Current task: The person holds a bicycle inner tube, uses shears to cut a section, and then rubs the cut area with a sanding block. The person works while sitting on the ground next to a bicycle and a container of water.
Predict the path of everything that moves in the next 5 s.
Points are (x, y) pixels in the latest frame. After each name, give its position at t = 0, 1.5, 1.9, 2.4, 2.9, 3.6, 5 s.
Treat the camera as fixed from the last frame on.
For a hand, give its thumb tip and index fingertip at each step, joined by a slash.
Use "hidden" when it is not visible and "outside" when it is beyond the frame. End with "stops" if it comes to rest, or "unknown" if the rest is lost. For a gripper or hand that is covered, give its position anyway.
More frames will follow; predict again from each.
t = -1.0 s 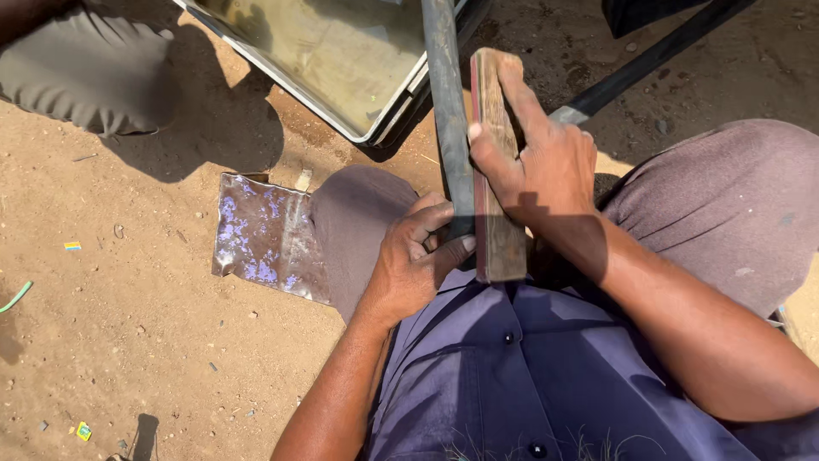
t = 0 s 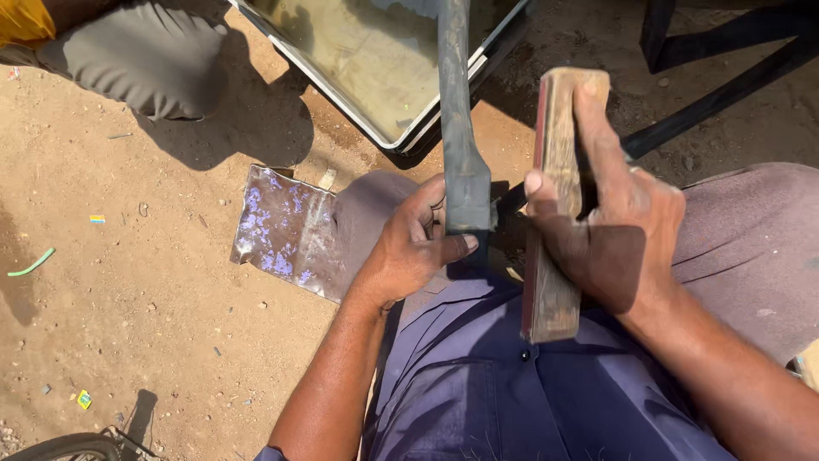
black bicycle inner tube: (466, 173) (429, 174) (427, 177) (442, 168) (447, 114) (439, 176) (434, 190)
wooden sanding block: (558, 205) (517, 77) (498, 82) (497, 227) (476, 243) (498, 250) (470, 111)
left hand: (473, 253)/(477, 191) (451, 241)/(428, 182) (446, 248)/(420, 187) (444, 242)/(424, 180) (449, 257)/(443, 192) (447, 244)/(437, 193) (443, 238)/(440, 217)
right hand: (525, 170)/(582, 79) (492, 61)/outside (490, 62)/outside (464, 192)/(503, 100) (444, 210)/(468, 120) (462, 223)/(485, 126) (453, 67)/outside

